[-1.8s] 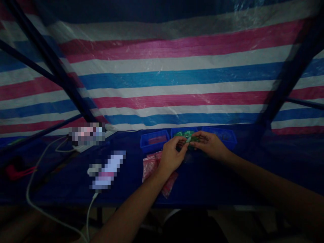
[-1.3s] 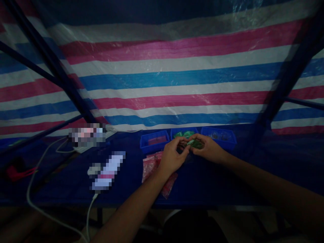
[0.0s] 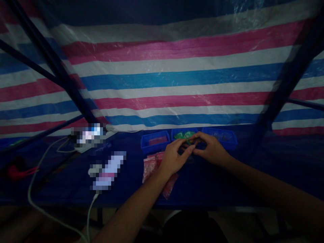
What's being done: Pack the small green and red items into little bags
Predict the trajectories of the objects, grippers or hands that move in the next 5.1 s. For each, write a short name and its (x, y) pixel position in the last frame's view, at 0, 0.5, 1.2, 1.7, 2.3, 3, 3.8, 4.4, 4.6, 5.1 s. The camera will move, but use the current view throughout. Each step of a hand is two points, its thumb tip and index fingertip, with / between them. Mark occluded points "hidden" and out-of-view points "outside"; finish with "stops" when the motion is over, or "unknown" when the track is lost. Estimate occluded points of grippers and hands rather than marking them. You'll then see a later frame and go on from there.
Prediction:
small green plastic bag: (190, 144) (187, 142) (189, 136) (188, 137) (211, 116) (183, 134) hidden hidden hidden hidden
small red plastic bag: hidden hidden hidden hidden hidden (151, 168) (184, 146) (187, 143) (189, 142) (191, 140)
left hand: (193, 147)/(193, 142) (191, 146)/(191, 144) (188, 143)/(187, 133) (186, 143)/(187, 138) (179, 136)/(173, 122) (156, 174)/(154, 157) (183, 141)/(182, 135) (187, 150)/(188, 140) (184, 145)/(185, 138) (185, 145)/(184, 144)
right hand: (192, 149)/(191, 140) (192, 144)/(190, 141) (197, 137)/(199, 134) (195, 141)/(192, 140) (218, 118)/(215, 116) (194, 148)/(189, 139) (190, 147)/(189, 144) (191, 145)/(190, 143) (193, 144)/(191, 138) (194, 141)/(197, 139)

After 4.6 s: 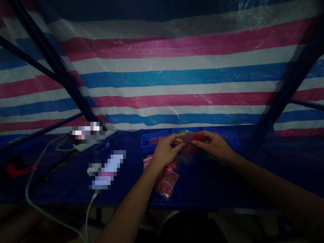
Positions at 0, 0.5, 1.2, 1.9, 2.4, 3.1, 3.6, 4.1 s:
small red plastic bag: (190, 142) (192, 139) (187, 140) (188, 151) (187, 147) (159, 128) (156, 133) (162, 138)
left hand: (185, 144)/(186, 137) (187, 144)/(185, 143) (186, 142)/(187, 139) (187, 143)/(182, 131) (185, 143)/(181, 132) (160, 128)/(154, 124) (155, 135)/(147, 123) (157, 133)/(157, 130)
right hand: (194, 143)/(193, 138) (195, 140)/(198, 139) (192, 146)/(191, 143) (193, 144)/(192, 133) (192, 143)/(192, 136) (197, 137)/(194, 133) (194, 139)/(191, 136) (191, 143)/(189, 140)

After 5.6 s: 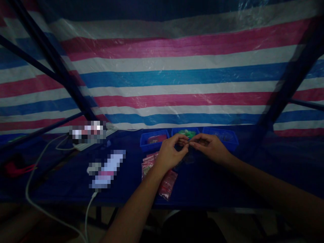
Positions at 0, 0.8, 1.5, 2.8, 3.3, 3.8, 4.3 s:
right hand: (192, 145)/(190, 143) (192, 143)/(191, 141) (194, 138)/(191, 137) (196, 146)/(191, 145) (196, 138)/(192, 139) (193, 142)/(192, 140) (192, 150)/(189, 147)

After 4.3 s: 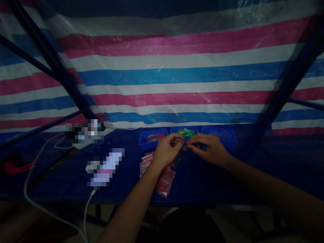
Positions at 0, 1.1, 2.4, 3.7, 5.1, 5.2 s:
small clear plastic bag: (185, 146) (186, 141) stops
left hand: (183, 143)/(185, 140) (187, 144)/(191, 137) (182, 140)/(187, 138) (183, 141)/(185, 138) (183, 142)/(187, 139) (184, 143)/(187, 140)
right hand: (190, 148)/(187, 146) (190, 145)/(186, 143) (188, 147)/(184, 144) (191, 142)/(187, 139) (190, 147)/(183, 143) (190, 147)/(183, 143)

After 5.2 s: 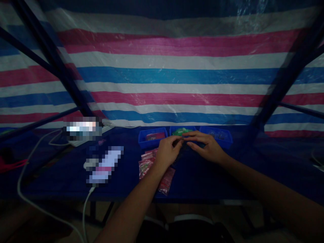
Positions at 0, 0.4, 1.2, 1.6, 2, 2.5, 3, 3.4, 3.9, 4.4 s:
small clear plastic bag: (183, 140) (183, 138) (180, 138) (182, 140) (194, 120) hidden hidden hidden hidden hidden
small clear plastic bag: hidden hidden hidden hidden hidden hidden (186, 147) (186, 142) (186, 139) (186, 139)
left hand: (183, 141)/(186, 139) (183, 140)/(183, 135) (181, 137)/(181, 135) (183, 143)/(179, 126) (188, 150)/(189, 142) (188, 155)/(190, 149) (185, 148)/(189, 145) (186, 143)/(186, 136) stops
right hand: (189, 145)/(183, 141) (190, 143)/(184, 139) (188, 148)/(181, 145) (190, 143)/(184, 141) (200, 130)/(195, 121) (203, 130)/(204, 131) (196, 137)/(193, 136) (190, 144)/(189, 140) stops

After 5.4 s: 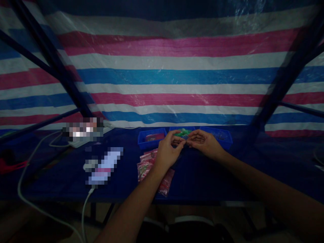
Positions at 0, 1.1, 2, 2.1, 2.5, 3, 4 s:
small clear plastic bag: (185, 138) (186, 141) (186, 140) (186, 139) (186, 141) (196, 127) hidden
left hand: (186, 142)/(182, 132) (186, 143)/(185, 137) (186, 144)/(185, 135) (187, 145)/(186, 136) (185, 144)/(184, 136) (174, 135)/(176, 132) (178, 138)/(176, 127)
right hand: (189, 144)/(189, 138) (189, 141)/(189, 138) (189, 143)/(189, 138) (189, 143)/(189, 138) (188, 144)/(188, 140) (201, 128)/(202, 126) (200, 158)/(192, 154)

